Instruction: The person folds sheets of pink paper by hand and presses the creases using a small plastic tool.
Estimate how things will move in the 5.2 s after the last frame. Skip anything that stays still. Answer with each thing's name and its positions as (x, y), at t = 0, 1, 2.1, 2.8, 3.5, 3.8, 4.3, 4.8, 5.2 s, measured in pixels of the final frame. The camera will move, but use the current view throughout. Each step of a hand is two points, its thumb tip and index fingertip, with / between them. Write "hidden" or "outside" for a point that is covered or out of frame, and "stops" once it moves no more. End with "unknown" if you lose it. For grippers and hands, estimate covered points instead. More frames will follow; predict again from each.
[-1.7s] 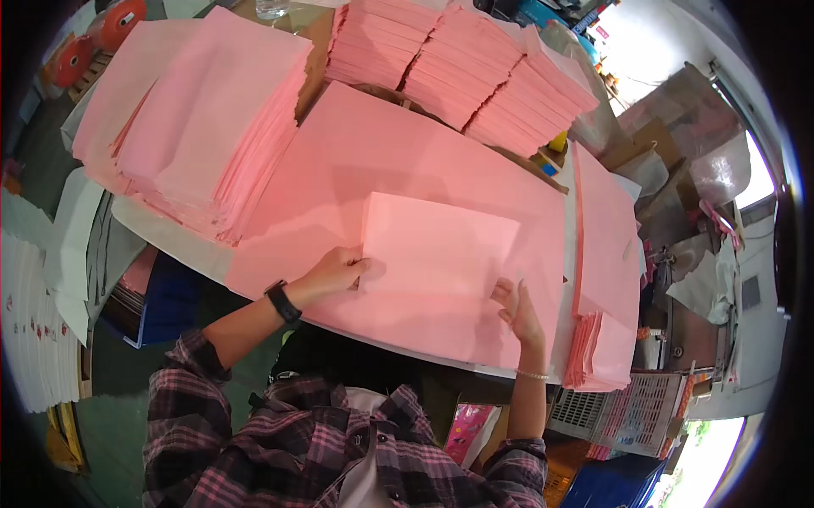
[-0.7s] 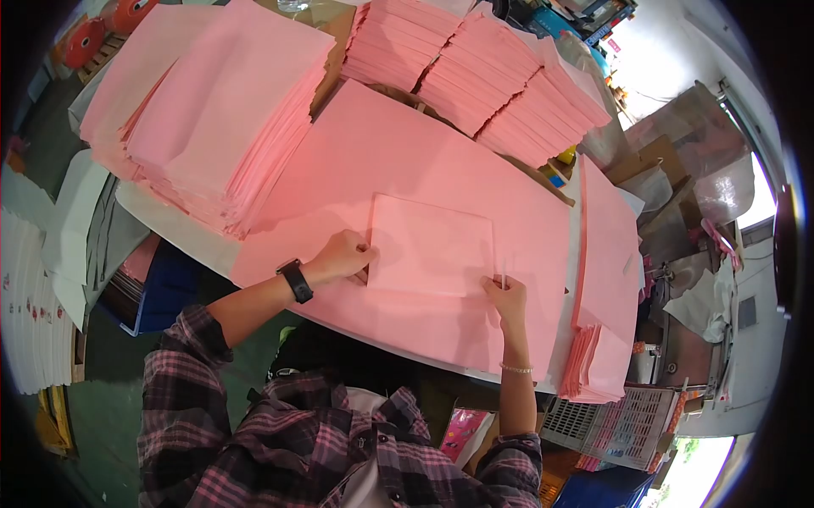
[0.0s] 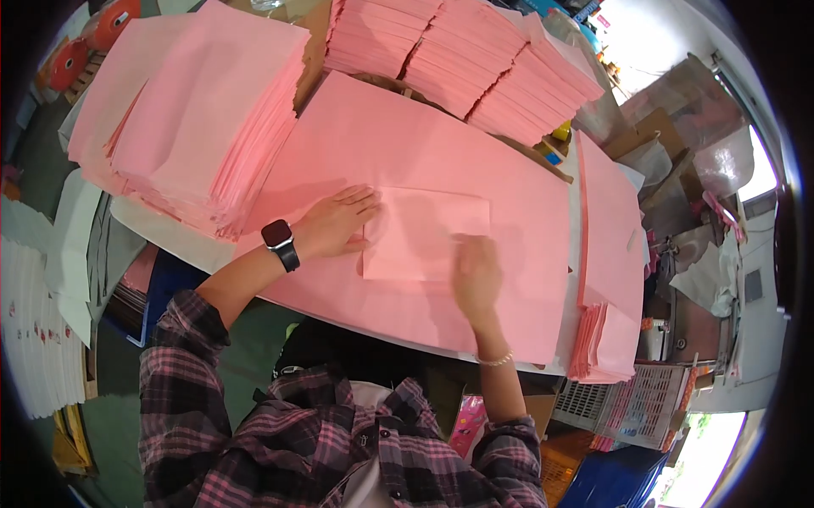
pink paper sheet: (427, 235) (431, 238) (222, 89) (215, 96) (214, 90) stops
pink paper sheet: (401, 171) (401, 171) (401, 171) (401, 171) (401, 171) (401, 171) (401, 171) (506, 271) (508, 270)
small white plastic creasing tool: (463, 237) (503, 281) (435, 297) (431, 318) (519, 388) (519, 389) (521, 384) (539, 346) (534, 346)
left hand: (362, 242)/(381, 206) (367, 273)/(382, 204) (170, 51)/(170, 26) (181, 50)/(177, 28) (482, 357)/(502, 330) (500, 361)/(525, 334) (502, 357)/(525, 330) (510, 360)/(532, 334) (511, 360)/(531, 333)
right hand: (457, 249)/(459, 242) (513, 291)/(516, 282) (416, 301)/(414, 296) (414, 322)/(413, 319) (519, 379)/(516, 374) (522, 383)/(517, 378) (521, 377)/(519, 375) (530, 350)/(557, 344) (532, 350)/(549, 346)

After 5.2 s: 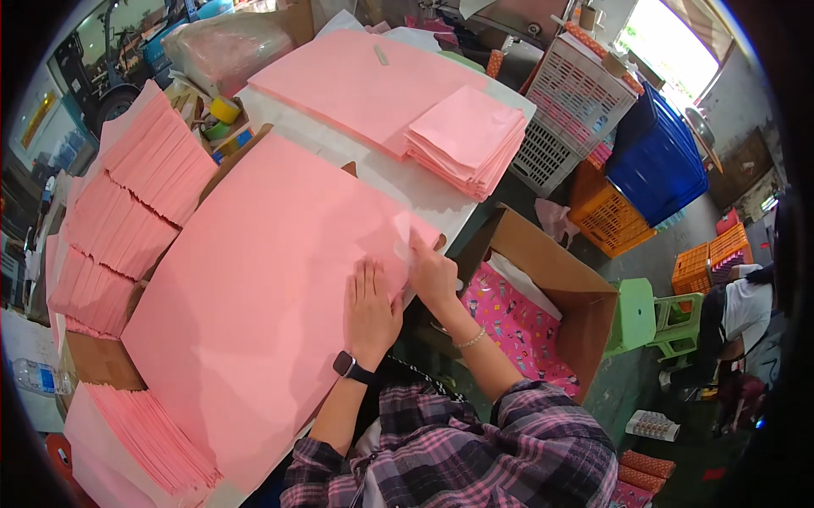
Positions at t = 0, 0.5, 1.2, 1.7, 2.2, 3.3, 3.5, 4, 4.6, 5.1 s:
pink paper sheet: (273, 292) (270, 293) (264, 293) (277, 266) (254, 313) (249, 326) (251, 324) (250, 327) (252, 340) (256, 350)
small white plastic creasing tool: (404, 251) (423, 246) (368, 272) (271, 386) hidden hidden hidden hidden (195, 256) (237, 299)
left hand: (399, 294)/(375, 262) (397, 293)/(376, 261) (322, 324)/(298, 293) (217, 428)/(186, 416) (200, 426)/(178, 414) unknown
right hand: (408, 256)/(414, 232) (404, 245)/(412, 227) (368, 272)/(374, 264) (288, 384)/(270, 375) (269, 450)/(255, 443) (253, 466)/(245, 460) (253, 466)/(245, 461) (262, 478)/(253, 470) (199, 254)/(197, 256) (249, 302)/(241, 302)

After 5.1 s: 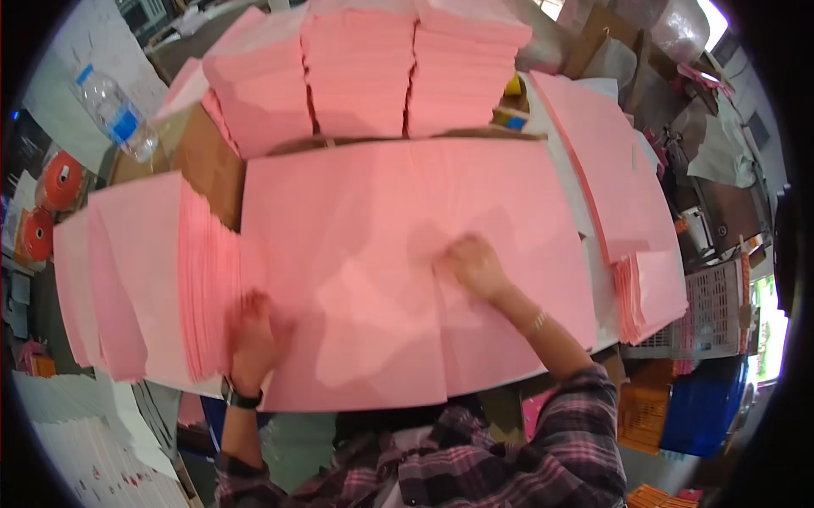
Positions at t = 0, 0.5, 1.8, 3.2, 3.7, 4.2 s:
pink paper sheet: (343, 273) (345, 288) (398, 282) (419, 285) (427, 286) (419, 288)
small white plastic creasing tool: (439, 259) (462, 404) hidden (520, 317) (526, 325) hidden
left hand: (290, 324)/(268, 298) (289, 318)/(264, 293) (292, 317)/(307, 303) (308, 298)/(296, 277) (401, 314)/(400, 306) (398, 314)/(394, 304)
right hand: (446, 271)/(443, 265) (464, 400)/(461, 378) (523, 241)/(506, 251) (496, 331)/(499, 329) (519, 325)/(519, 328) (477, 351)/(481, 349)

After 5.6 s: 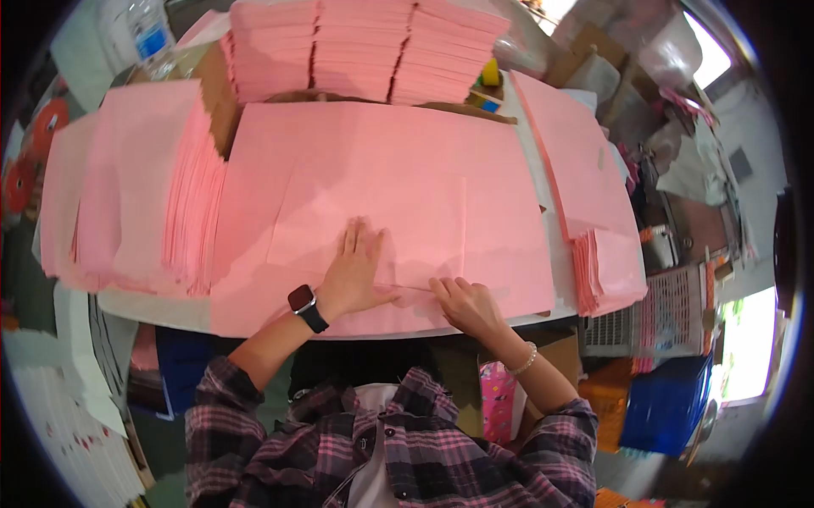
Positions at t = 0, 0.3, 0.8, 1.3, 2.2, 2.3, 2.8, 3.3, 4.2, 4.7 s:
pink paper sheet: (371, 222) (367, 220) (393, 264) (368, 224) (364, 222) (364, 222) (365, 223) (361, 226) stops
small white plastic creasing tool: hidden hidden (469, 255) (462, 225) (450, 212) (450, 213) (449, 212) (343, 245) (483, 242) (409, 261)
left hand: (395, 292)/(381, 228) (394, 290)/(375, 228) (341, 318)/(356, 298) (320, 253)/(321, 275) (307, 264)/(290, 228) (309, 264)/(294, 221) (311, 273)/(304, 221) (303, 262)/(305, 226) unknown
right hand: (445, 296)/(439, 284) (444, 294)/(440, 286) (440, 281)/(430, 265) (440, 235)/(440, 231) (432, 227)/(439, 226) (432, 226)/(439, 226) (431, 226)/(438, 227) (362, 247)/(360, 241) (482, 242)/(484, 239) (427, 261)/(422, 252)

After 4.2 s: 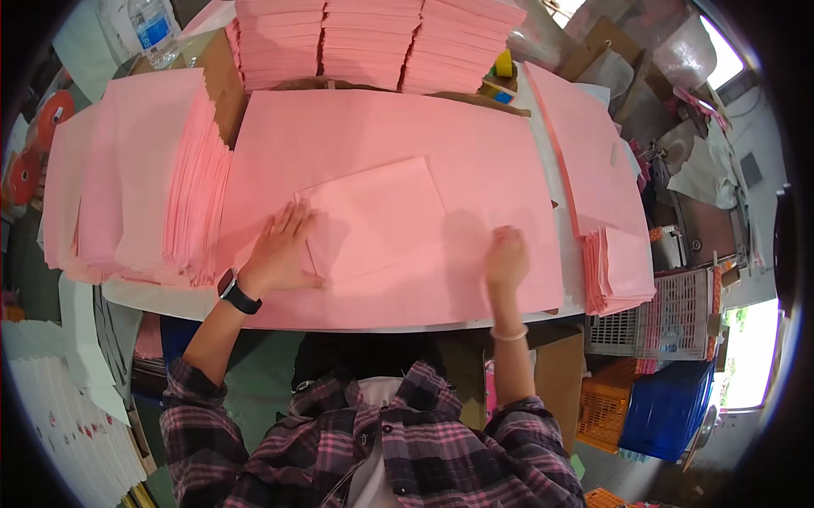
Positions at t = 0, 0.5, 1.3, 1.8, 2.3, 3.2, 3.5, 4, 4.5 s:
pink paper sheet: (370, 219) (370, 219) (148, 127) (141, 164) stops
pink paper sheet: (388, 142) (388, 142) (388, 142) (388, 142) (388, 142) (388, 142) (388, 142) (388, 142) (447, 221)
small white plastic creasing tool: (493, 236) (417, 254) (381, 316) (396, 315) (404, 318) (543, 345) (536, 340) (545, 336) (562, 318)
right hand: (492, 236)/(494, 233) (436, 255)/(431, 245) (366, 334)/(365, 325) (386, 330)/(392, 325) (394, 333)/(398, 328) (542, 336)/(538, 333) (536, 333)/(529, 332) (544, 326)/(544, 324) (559, 315)/(568, 311)

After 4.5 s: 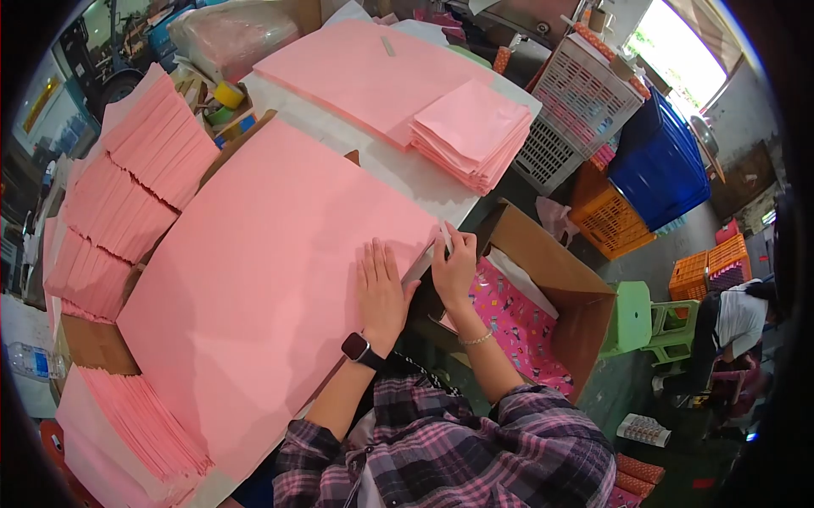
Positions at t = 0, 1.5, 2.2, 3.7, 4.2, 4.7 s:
pink paper sheet: (270, 282) (271, 282) (271, 280) (259, 299) (250, 307) (249, 309)
small white plastic creasing tool: (446, 237) (410, 239) (432, 282) hidden hidden hidden
left hand: (413, 280)/(385, 244) (401, 272)/(374, 247) (400, 272)/(378, 244) (201, 427)/(177, 408) (204, 425)/(181, 407) (204, 429)/(183, 408)
right hand: (439, 240)/(447, 224) (417, 247)/(420, 231) (428, 224)/(416, 228) (256, 437)/(245, 433) (246, 453)/(233, 448) (243, 460)/(234, 453)

